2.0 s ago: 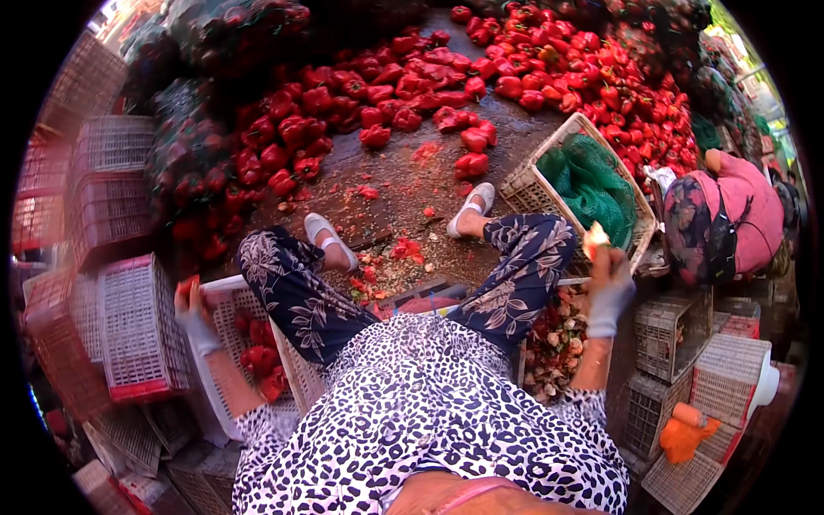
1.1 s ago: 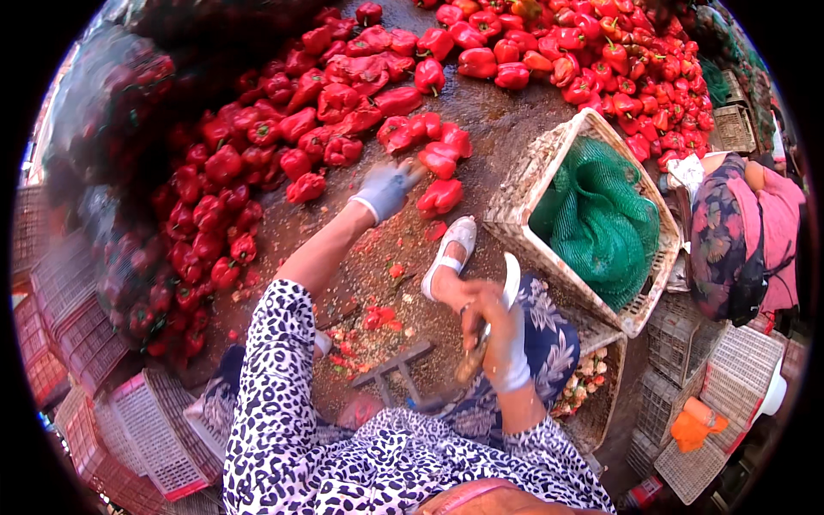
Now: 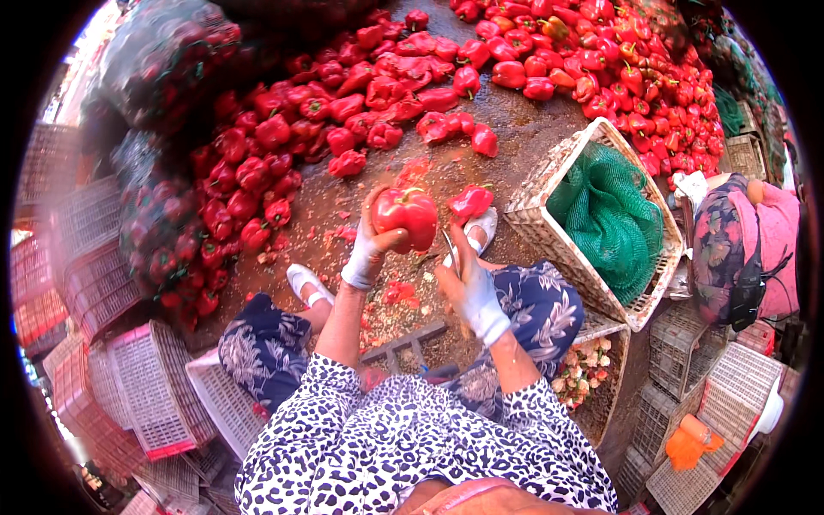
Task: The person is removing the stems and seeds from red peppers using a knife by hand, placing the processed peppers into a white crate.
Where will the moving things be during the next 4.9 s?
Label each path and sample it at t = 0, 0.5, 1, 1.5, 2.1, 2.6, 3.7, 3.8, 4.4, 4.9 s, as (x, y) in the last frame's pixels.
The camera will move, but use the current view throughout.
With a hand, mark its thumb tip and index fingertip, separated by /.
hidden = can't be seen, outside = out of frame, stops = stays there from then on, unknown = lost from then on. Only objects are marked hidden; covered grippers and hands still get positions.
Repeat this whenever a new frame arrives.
curved knife with wooden handle: (456, 268) (425, 291) (435, 295) (445, 298) (427, 324) (433, 315) (339, 345) (356, 330) (421, 313) (473, 298)
large red bell pepper: (406, 218) (389, 262) (383, 298) (355, 336) (385, 332) (390, 331) (335, 347) (351, 348) (374, 307) (239, 357)
pale pepper core: hidden hidden hidden hidden hidden hidden hidden hidden (393, 282) (451, 257)
left hand: (403, 233)/(386, 187) (399, 290)/(355, 238) (362, 317)/(373, 284) (336, 342)/(354, 304) (367, 337)/(378, 306) (352, 327)/(380, 311) (319, 340)/(353, 328) (333, 352)/(369, 338) (354, 320)/(371, 303) (231, 372)/(224, 331)
right hand: (440, 272)/(457, 233) (409, 293)/(433, 242) (418, 306)/(419, 280) (437, 307)/(434, 270) (396, 344)/(395, 295) (414, 332)/(402, 299) (353, 358)/(313, 324) (371, 347)/(340, 307) (376, 300)/(376, 273) (437, 273)/(447, 245)

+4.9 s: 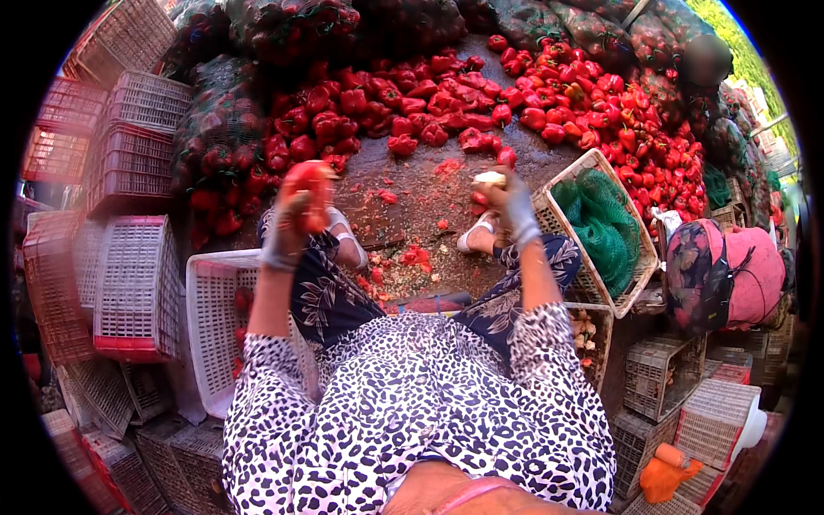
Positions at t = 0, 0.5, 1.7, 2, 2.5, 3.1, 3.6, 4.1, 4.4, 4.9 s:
curved knife with wooden handle: (500, 216) (620, 289) (521, 221) (500, 212) (450, 229) (474, 208) (471, 212) (466, 184) (489, 215) (603, 324)
red pepper with green stem: (480, 197) (480, 197) (479, 187) (480, 169) (451, 181) (449, 187) (440, 207) (439, 208) (450, 203) (184, 255)
pepper core with green stem: hidden hidden hidden hidden hidden hidden hidden (449, 196) (473, 187) (587, 313)
left hand: (300, 195)/(305, 171) (248, 229)/(235, 210) (480, 193)/(472, 184) (466, 188)/(465, 172) (438, 196)/(434, 174) (426, 199)/(427, 172) (418, 208)/(429, 182) (428, 207)/(434, 184) (400, 194)/(406, 168) (193, 253)/(174, 234)
right hand: (480, 186)/(487, 175) (609, 281)/(617, 276) (511, 211)/(502, 210) (493, 202)/(485, 212) (439, 220)/(431, 232) (443, 200)/(455, 184) (452, 200)/(457, 193) (448, 184)/(447, 185) (492, 176)/(487, 180) (602, 323)/(608, 324)

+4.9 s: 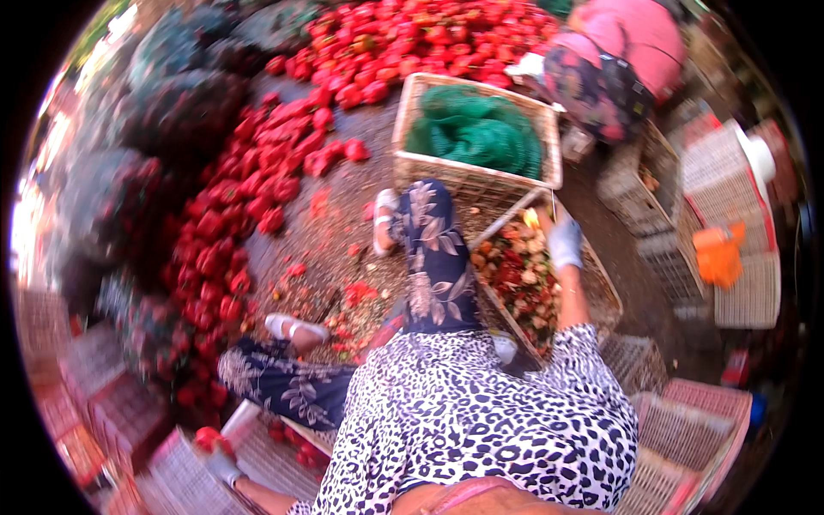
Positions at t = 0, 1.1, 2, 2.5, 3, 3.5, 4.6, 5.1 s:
curved knife with wooden handle: (554, 216) (364, 246) (362, 255) (333, 224) (352, 222) (348, 238) (368, 218) (368, 221)
elongated red pepper: (259, 181) (259, 181) (263, 175) (300, 233) (326, 239) (320, 257) (232, 285) (315, 452)
left hand: (218, 432)/(197, 429) (277, 187)/(272, 182) (270, 180)/(272, 175) (293, 240)/(297, 230) (302, 239)/(306, 236) (309, 259)/(305, 251) (219, 307)/(219, 294) (282, 463)/(277, 463)
right hand: (552, 217)/(559, 212) (355, 239)/(352, 248) (353, 251)/(352, 257) (319, 240)/(324, 207) (329, 229)/(342, 231) (328, 252)/(331, 245) (344, 224)/(348, 212) (347, 222)/(350, 219)

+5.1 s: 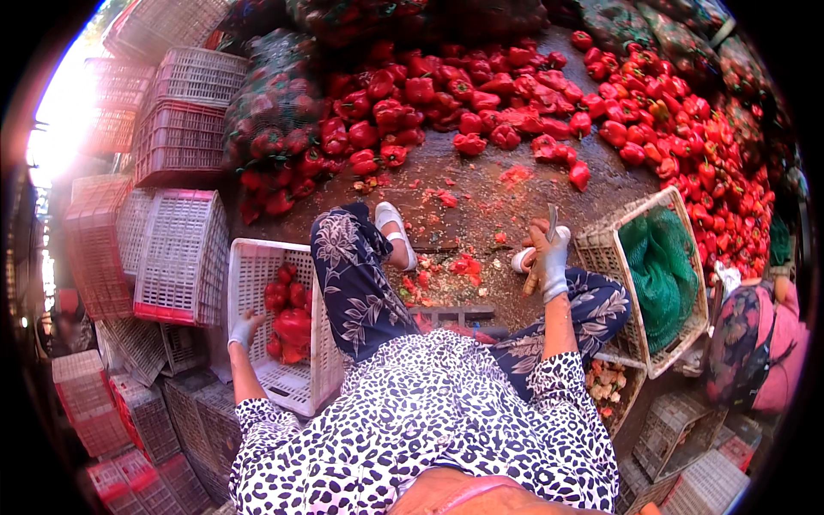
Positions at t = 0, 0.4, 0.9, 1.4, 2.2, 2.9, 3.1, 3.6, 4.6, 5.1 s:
curved knife with wooden handle: (546, 242) (508, 257) (480, 267) (458, 200) (464, 200) (499, 269) (504, 271) (517, 276) (501, 265) (492, 234)
soft red bell pepper: (389, 113) (389, 113) (389, 113) (413, 147) (439, 164) (459, 224) (460, 235) (457, 248) (453, 277) (465, 248)
pepper core with green stem: hidden hidden hidden hidden hidden hidden hidden hidden (473, 271) (486, 238)
left hand: (259, 310)/(253, 303) (346, 185)/(339, 172) (385, 127)/(383, 102) (411, 162)/(401, 140) (426, 158)/(431, 153) (439, 223)/(461, 207) (438, 239)/(464, 211) (459, 248)/(470, 212) (463, 257)/(477, 253) (463, 230)/(458, 216)
right hand: (534, 226)/(534, 222) (506, 236)/(505, 243) (473, 254)/(470, 261) (449, 203)/(451, 208) (456, 199)/(460, 196) (500, 216)/(479, 215) (506, 221)/(483, 221) (468, 235)/(462, 239) (466, 229)/(466, 233) (476, 245)/(497, 229)

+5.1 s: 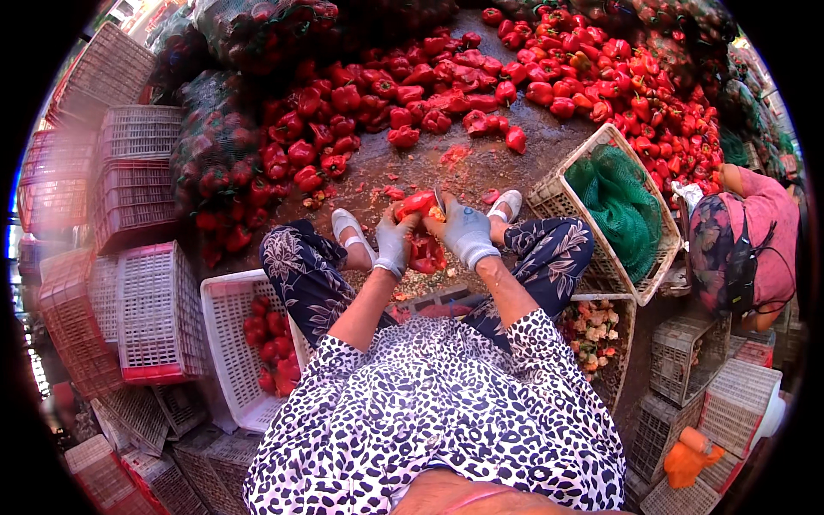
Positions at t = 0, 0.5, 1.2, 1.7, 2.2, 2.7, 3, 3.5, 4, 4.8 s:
curved knife with wooden handle: (442, 209) (455, 191) (521, 200) (559, 207) (594, 215) (467, 212) (505, 110) (501, 120) stops
soft red bell pepper: (420, 229) (423, 215) (317, 184) (262, 358) hidden hidden hidden hidden hidden hidden
pepper core with green stem: (436, 214) (439, 187) (531, 154) hidden hidden hidden hidden hidden hidden hidden
left hand: (414, 214)/(407, 202) (410, 199)/(413, 188) (294, 172)/(304, 158) (243, 336)/(233, 326) (273, 234)/(267, 219) (335, 156)/(333, 134) (444, 107)/(444, 93) (456, 109)/(465, 105) (471, 124)/(480, 113) (475, 130)/(488, 120)
right hand: (429, 222)/(446, 203) (430, 188)/(441, 186) (528, 149)/(527, 149) (611, 303)/(625, 301) (616, 185)/(601, 186) (458, 190)/(453, 196) (508, 88)/(496, 97) (511, 96)/(497, 103) (513, 94)/(502, 99) (508, 94)/(495, 101)

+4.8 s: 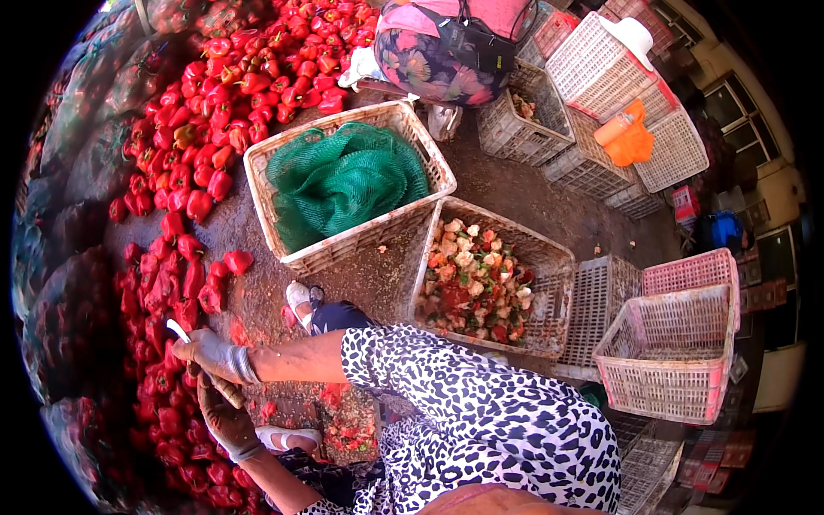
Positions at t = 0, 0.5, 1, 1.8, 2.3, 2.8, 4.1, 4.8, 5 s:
curved knife with wooden handle: (200, 357) (196, 362) (197, 363) (198, 367) (206, 346) (210, 338) (288, 368) (243, 304) (209, 265)
left hand: (211, 391)/(201, 368) (212, 394)/(202, 371) (212, 396)/(205, 373) (209, 395)/(208, 373) (226, 377)/(215, 355) (218, 376)/(218, 356) (205, 431)/(203, 409) (211, 454)/(211, 436) (189, 419)/(187, 409)
right hand: (175, 348)/(183, 360) (174, 353)/(182, 366) (174, 356)/(182, 367) (176, 363)/(182, 370) (182, 337)/(188, 345) (185, 333)/(189, 340) (293, 381)/(290, 372) (251, 313)/(252, 305) (216, 275)/(219, 269)

